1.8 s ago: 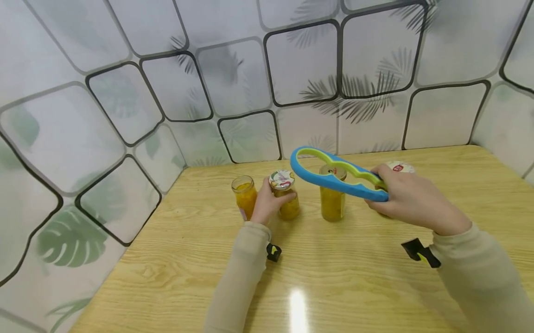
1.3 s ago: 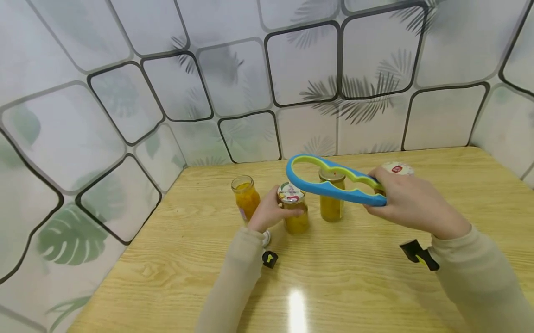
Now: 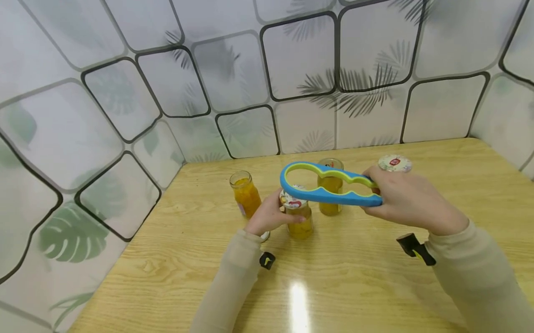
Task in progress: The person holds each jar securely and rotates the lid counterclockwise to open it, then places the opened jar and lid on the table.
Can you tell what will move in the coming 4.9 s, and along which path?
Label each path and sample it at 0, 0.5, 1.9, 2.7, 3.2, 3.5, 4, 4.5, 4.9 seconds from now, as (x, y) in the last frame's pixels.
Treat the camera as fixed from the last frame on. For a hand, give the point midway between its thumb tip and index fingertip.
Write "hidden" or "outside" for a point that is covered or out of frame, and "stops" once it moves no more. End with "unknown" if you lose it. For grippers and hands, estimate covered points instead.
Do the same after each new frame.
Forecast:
blue and green jar opener: (330, 185) (326, 187) (318, 198) (319, 198) (318, 195) (321, 187) (312, 191) (316, 192) (323, 194)
short glass jar of yellow fruit: (299, 218) (299, 218) (299, 218) (298, 218) (298, 216) (296, 206) (285, 208) (289, 212) (295, 218)
white lid with colorful print: (294, 198) (295, 196) (294, 194) (295, 196) (293, 191) (295, 178) (285, 181) (288, 184) (293, 189)
left hand: (303, 204) (304, 205) (302, 205) (304, 209) (304, 203) (302, 192) (294, 189) (299, 194) (306, 197)
right hand: (365, 194) (361, 197) (348, 206) (351, 208) (353, 204) (359, 197) (348, 203) (355, 205) (363, 203)

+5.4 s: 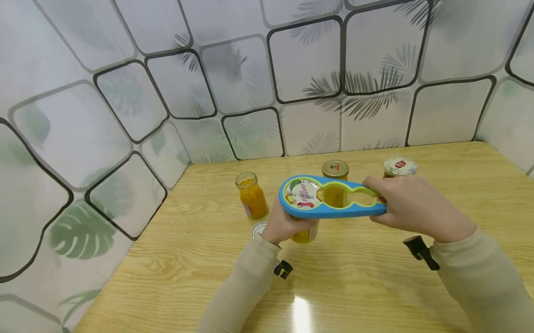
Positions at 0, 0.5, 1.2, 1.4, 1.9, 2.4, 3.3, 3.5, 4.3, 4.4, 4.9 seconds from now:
blue and green jar opener: (332, 198) (335, 202) (338, 206) (338, 206) (338, 205) (340, 196) (337, 201) (338, 198) (348, 183) stops
short glass jar of yellow fruit: (304, 223) (305, 229) (306, 235) (306, 235) (306, 232) (307, 229) (306, 229) (307, 226) (300, 207) stops
white lid with colorful print: (303, 194) (306, 199) (308, 205) (308, 205) (309, 200) (311, 187) (308, 196) (310, 191) (323, 171) (323, 172) (325, 176)
left hand: (315, 202) (318, 208) (317, 216) (317, 216) (319, 217) (321, 214) (319, 213) (318, 210) (308, 201) stops
right hand: (372, 206) (374, 205) (374, 206) (375, 208) (376, 210) (376, 206) (376, 210) (376, 206) (385, 200) stops

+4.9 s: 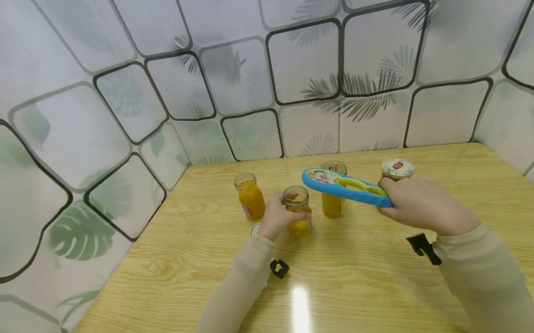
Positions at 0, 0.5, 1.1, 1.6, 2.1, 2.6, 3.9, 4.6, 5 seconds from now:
blue and green jar opener: (346, 188) (346, 189) (344, 191) (343, 194) (340, 195) (326, 218) (323, 234) stops
short glass jar of yellow fruit: (297, 212) (296, 211) (296, 209) (294, 202) (294, 198) stops
white lid with colorful print: (323, 177) (323, 178) (321, 181) (318, 184) (309, 201) (301, 218) (295, 234) (296, 225) (296, 225)
left hand: (304, 205) (302, 203) (299, 200) (294, 197) (294, 192) (292, 190) stops
right hand: (381, 203) (382, 204) (379, 207) (377, 209) (369, 214) (357, 231) (345, 244) (341, 241) (341, 241)

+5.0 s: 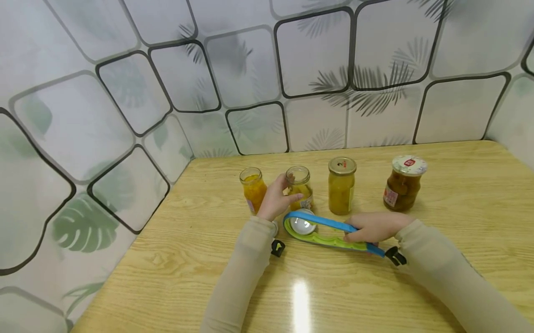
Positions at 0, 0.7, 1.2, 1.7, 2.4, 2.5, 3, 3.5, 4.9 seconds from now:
blue and green jar opener: (330, 231) (328, 232) (329, 226) (353, 190) (383, 157) (384, 158) (381, 165) (372, 175) (348, 193)
tall glass jar of yellow fruit: (341, 188) (341, 188) (341, 188) (341, 188) (341, 188) (341, 188) (342, 191) (339, 208) (350, 221)
gold metal lid: (342, 166) (342, 166) (342, 166) (342, 166) (342, 166) (342, 166) (340, 168) (339, 184) (349, 192)
left hand: (298, 184) (298, 184) (298, 184) (298, 184) (316, 167) (329, 167) (344, 170) (345, 188) (358, 204)
right hand: (349, 239) (346, 240) (348, 235) (376, 207) (408, 176) (411, 174) (414, 178) (407, 186) (380, 196)

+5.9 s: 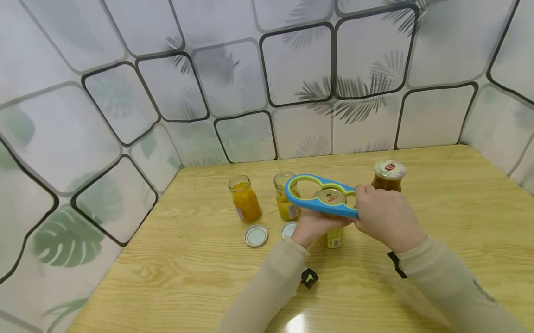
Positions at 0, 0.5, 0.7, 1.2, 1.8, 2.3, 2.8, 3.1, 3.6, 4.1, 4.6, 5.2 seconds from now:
blue and green jar opener: (329, 196) (327, 197) (327, 196) (328, 195) (328, 196) (329, 198) (328, 202) (328, 205) (328, 205) (339, 190) (329, 201) (344, 186)
tall glass jar of yellow fruit: (332, 224) (330, 224) (329, 224) (330, 224) (329, 226) (330, 227) (330, 230) (329, 231) (329, 233) (330, 232) (331, 233) (339, 215)
gold metal lid: (330, 196) (328, 197) (327, 196) (330, 197) (329, 198) (330, 199) (330, 202) (329, 205) (330, 205) (341, 192) (331, 202) (345, 187)
left hand: (344, 204) (341, 206) (341, 208) (343, 211) (344, 214) (343, 216) (342, 216) (341, 219) (342, 221) (343, 219) (345, 222) (355, 200)
right hand: (361, 206) (362, 204) (361, 203) (362, 200) (363, 200) (361, 201) (361, 201) (359, 203) (359, 203) (372, 196) (361, 201) (377, 194)

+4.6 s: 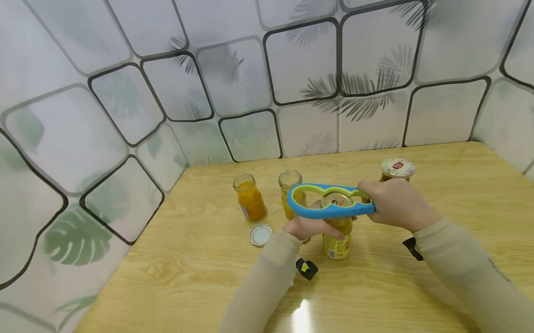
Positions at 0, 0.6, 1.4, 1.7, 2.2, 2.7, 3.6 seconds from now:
blue and green jar opener: (335, 201) (349, 186) (352, 183) (353, 179) (360, 181) (356, 202) (356, 223)
tall glass jar of yellow fruit: (337, 233) (344, 215) (346, 195) (345, 194) (343, 189) stops
gold metal lid: (336, 202) (351, 187) (354, 184) (354, 181) (363, 189) (357, 207) (349, 223)
left hand: (351, 222) (362, 199) (350, 179) (356, 180) (335, 199) (318, 207) (320, 211)
right hand: (368, 201) (384, 194) (384, 193) (382, 193) (378, 200) (380, 223) (371, 235)

